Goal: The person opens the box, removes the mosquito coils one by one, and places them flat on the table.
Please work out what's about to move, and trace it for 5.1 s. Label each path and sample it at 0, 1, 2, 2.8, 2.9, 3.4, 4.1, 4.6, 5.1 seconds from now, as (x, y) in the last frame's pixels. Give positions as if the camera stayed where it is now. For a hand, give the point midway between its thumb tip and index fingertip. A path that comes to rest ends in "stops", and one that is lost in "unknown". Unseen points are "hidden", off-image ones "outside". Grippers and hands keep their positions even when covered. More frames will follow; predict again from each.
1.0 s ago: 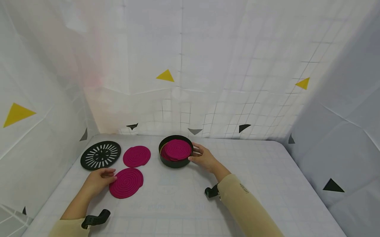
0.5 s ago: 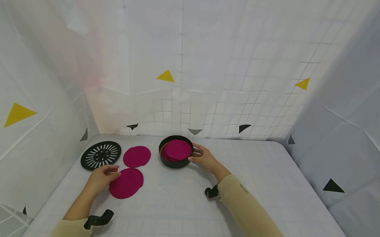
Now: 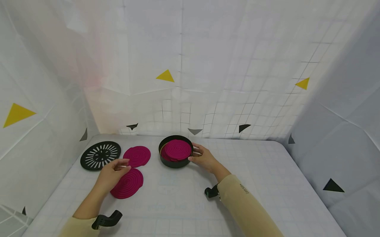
left hand: (133, 164) (152, 148) (168, 146) (169, 150) stops

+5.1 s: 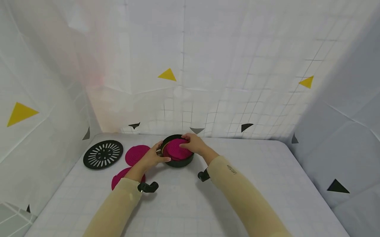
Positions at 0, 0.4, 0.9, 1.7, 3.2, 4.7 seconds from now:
magenta mosquito coil: (179, 148) (179, 148) (179, 149) (177, 150) (178, 148) (200, 146)
right hand: (185, 141) (182, 141) (182, 143) (182, 145) (188, 141) (213, 141)

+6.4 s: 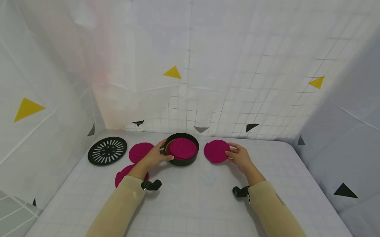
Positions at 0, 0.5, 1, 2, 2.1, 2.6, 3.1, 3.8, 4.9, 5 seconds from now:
right hand: (231, 148) (229, 147) (228, 149) (229, 152) (229, 151) (231, 152) (232, 152) (229, 152) (210, 144) (207, 143)

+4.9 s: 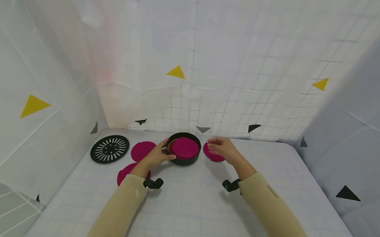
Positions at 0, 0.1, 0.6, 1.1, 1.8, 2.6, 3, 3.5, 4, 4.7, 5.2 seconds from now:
right hand: (212, 144) (209, 143) (200, 139) (195, 138) (188, 139) (188, 141) (189, 140) (191, 138) (193, 137) (195, 139) (197, 137)

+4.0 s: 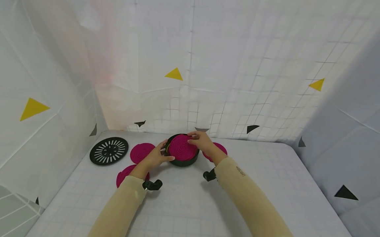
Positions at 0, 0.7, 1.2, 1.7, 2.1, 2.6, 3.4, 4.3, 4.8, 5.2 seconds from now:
magenta mosquito coil: (183, 147) (184, 146) (185, 145) (194, 142) (204, 142) (216, 146) (237, 149) (246, 153) (245, 152) (243, 153)
right hand: (191, 139) (193, 140) (196, 138) (205, 136) (217, 137) (230, 140) (251, 147) (261, 151) (259, 150) (257, 150)

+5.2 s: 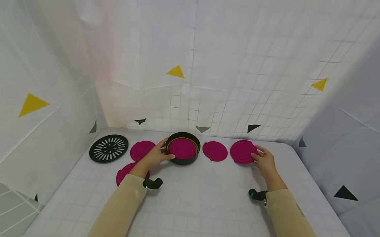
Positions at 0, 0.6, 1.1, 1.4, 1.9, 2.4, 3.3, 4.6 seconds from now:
right hand: (258, 149) (258, 152) (258, 154) (258, 155) (260, 157) (261, 157) (261, 151) (234, 143)

